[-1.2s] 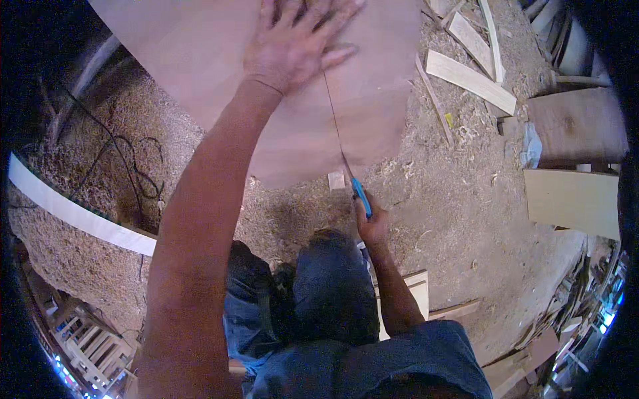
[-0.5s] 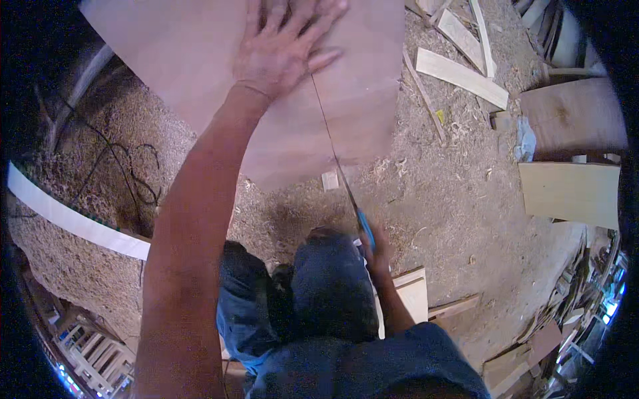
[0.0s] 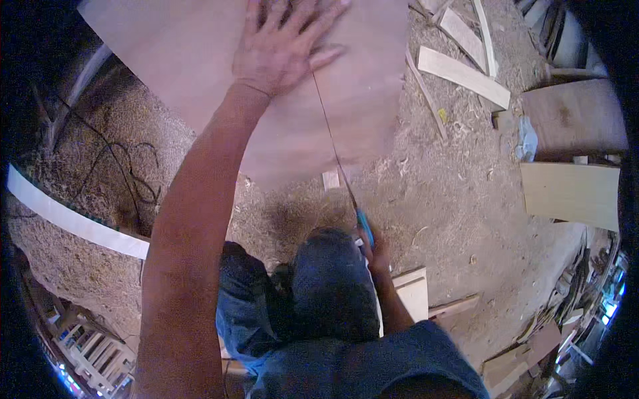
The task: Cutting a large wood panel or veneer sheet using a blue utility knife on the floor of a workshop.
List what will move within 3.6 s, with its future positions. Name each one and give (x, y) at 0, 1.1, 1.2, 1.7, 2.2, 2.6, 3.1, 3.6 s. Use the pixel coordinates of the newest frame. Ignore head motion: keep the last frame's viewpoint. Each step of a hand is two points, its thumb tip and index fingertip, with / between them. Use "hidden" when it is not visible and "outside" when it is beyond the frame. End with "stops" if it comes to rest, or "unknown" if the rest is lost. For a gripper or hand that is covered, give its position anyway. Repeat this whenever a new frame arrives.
hand saw with blue handle: (358, 212) (368, 244) (374, 246) (372, 249) (371, 251) (357, 213) (360, 216) (352, 196)
right hand: (362, 232)/(364, 223) (371, 254)/(374, 243) (373, 254)/(375, 242) (371, 259)/(375, 246) (371, 256)/(375, 243) (361, 230)/(364, 218) (363, 234)/(367, 223) (356, 214)/(360, 202)

